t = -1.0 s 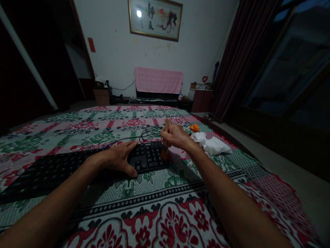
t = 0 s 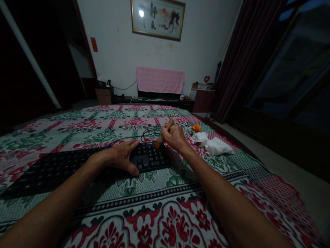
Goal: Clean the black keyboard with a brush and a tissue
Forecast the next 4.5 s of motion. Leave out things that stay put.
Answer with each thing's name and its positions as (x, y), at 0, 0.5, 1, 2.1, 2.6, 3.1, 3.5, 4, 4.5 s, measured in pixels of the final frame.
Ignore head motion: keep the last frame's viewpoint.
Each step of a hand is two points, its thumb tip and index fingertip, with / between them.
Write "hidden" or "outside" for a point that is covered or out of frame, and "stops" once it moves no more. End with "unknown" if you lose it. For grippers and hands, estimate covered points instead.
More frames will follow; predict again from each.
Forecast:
small wooden brush with orange bristles: (164, 133) (164, 140) (163, 145) (159, 133) (160, 134) (160, 138) (160, 138) (155, 136) (154, 138)
right hand: (163, 128)/(163, 136) (162, 133)/(162, 141) (161, 137)/(161, 144) (157, 130)/(156, 133) (158, 130)/(158, 137) (158, 133)/(159, 141) (158, 132)/(158, 140) (154, 131)/(152, 142) (154, 132)/(154, 145)

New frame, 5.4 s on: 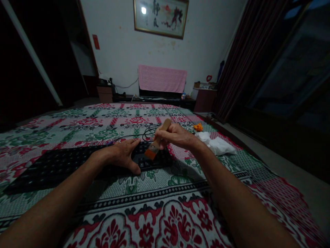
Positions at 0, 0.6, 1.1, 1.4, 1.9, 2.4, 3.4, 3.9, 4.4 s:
small wooden brush with orange bristles: (159, 139) (158, 148) (167, 138) (172, 136) (166, 131) (156, 131) (150, 131) (142, 128) (140, 129)
black keyboard: (105, 162) (105, 162) (105, 162) (105, 162) (114, 162) stops
left hand: (137, 171)/(141, 140) (137, 171)/(140, 139) (137, 171)/(141, 140) (140, 171)/(142, 138) (145, 163)/(145, 137) (149, 142)/(151, 141) (152, 137)/(153, 138) (148, 133)/(148, 135) (145, 135)/(145, 138)
right hand: (157, 134)/(156, 141) (155, 144)/(156, 150) (167, 136)/(166, 141) (170, 134)/(170, 140) (164, 127)/(162, 133) (151, 132)/(152, 136) (172, 141)/(165, 140) stops

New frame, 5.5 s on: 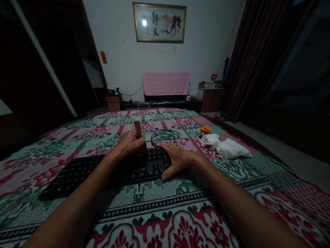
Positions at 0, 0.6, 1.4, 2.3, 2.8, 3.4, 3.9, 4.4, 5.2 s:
small wooden brush with orange bristles: (140, 136) (143, 138) (148, 138) (148, 138) (151, 141) (147, 138) (146, 137) (149, 141) (146, 141)
left hand: (145, 141)/(145, 145) (149, 142)/(148, 146) (152, 143)/(152, 148) (153, 141)/(154, 140) (156, 145)/(157, 146) (150, 141)/(152, 139) (149, 142)/(153, 141) (153, 146)/(155, 146) (149, 146)/(151, 147)

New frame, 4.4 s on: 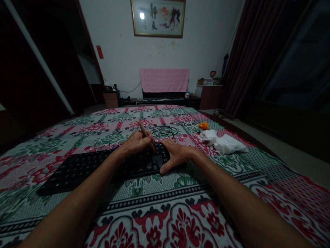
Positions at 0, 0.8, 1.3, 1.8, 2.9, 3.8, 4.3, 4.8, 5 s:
small wooden brush with orange bristles: (147, 137) (145, 137) (141, 133) (139, 135) (139, 142) (143, 145) (146, 146) (147, 150) (145, 146)
left hand: (151, 142)/(153, 142) (148, 142)/(150, 142) (147, 137)/(147, 138) (144, 138)/(144, 140) (145, 149)/(148, 147) (147, 154)/(148, 153) (151, 151)/(149, 152) stops
right hand: (163, 174)/(158, 148) (163, 175)/(158, 148) (163, 175)/(158, 148) (163, 176)/(158, 148) (163, 175)/(158, 147) (169, 178)/(159, 145) (164, 176)/(155, 146) (164, 152)/(157, 143) (165, 143)/(158, 142)

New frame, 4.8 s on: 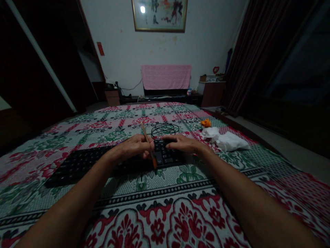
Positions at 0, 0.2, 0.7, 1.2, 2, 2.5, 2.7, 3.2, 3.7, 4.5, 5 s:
small wooden brush with orange bristles: (150, 147) (148, 143) (153, 145) (153, 148) (143, 147) (145, 144) (136, 141) (141, 137) (137, 137) (133, 136) (140, 135)
left hand: (155, 148)/(153, 148) (154, 147)/(153, 148) (156, 150)/(156, 149) (157, 153)/(157, 153) (148, 157)/(149, 157) (146, 154)/(150, 152) (140, 150)/(143, 148) (146, 147)/(147, 145) (141, 145)/(142, 143) (138, 141)/(138, 142) (143, 138)/(145, 137)
right hand: (166, 149)/(160, 140) (167, 140)/(161, 140) (172, 159)/(160, 141) (172, 172)/(161, 141) (172, 171)/(161, 142) (172, 171)/(160, 142) (172, 171)/(162, 141) (158, 173)/(155, 139) (161, 172)/(157, 140) unknown

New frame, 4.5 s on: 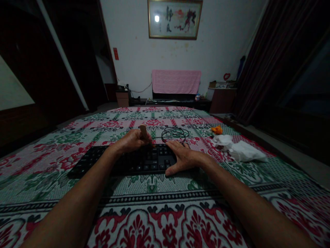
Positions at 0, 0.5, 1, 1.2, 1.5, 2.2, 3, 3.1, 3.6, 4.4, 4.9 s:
small wooden brush with orange bristles: (146, 138) (152, 137) (144, 131) (146, 135) (137, 131) (149, 138) (144, 135) (149, 135) (147, 138) (143, 138) (151, 146)
left hand: (150, 143)/(150, 143) (155, 140)/(156, 140) (148, 137)/(148, 135) (150, 141)/(150, 139) (139, 137)/(140, 136) (153, 143)/(154, 144) (148, 141)/(149, 141) (152, 142)/(154, 142) (149, 146)/(148, 148) (147, 145)/(148, 146) (153, 151)/(155, 151)

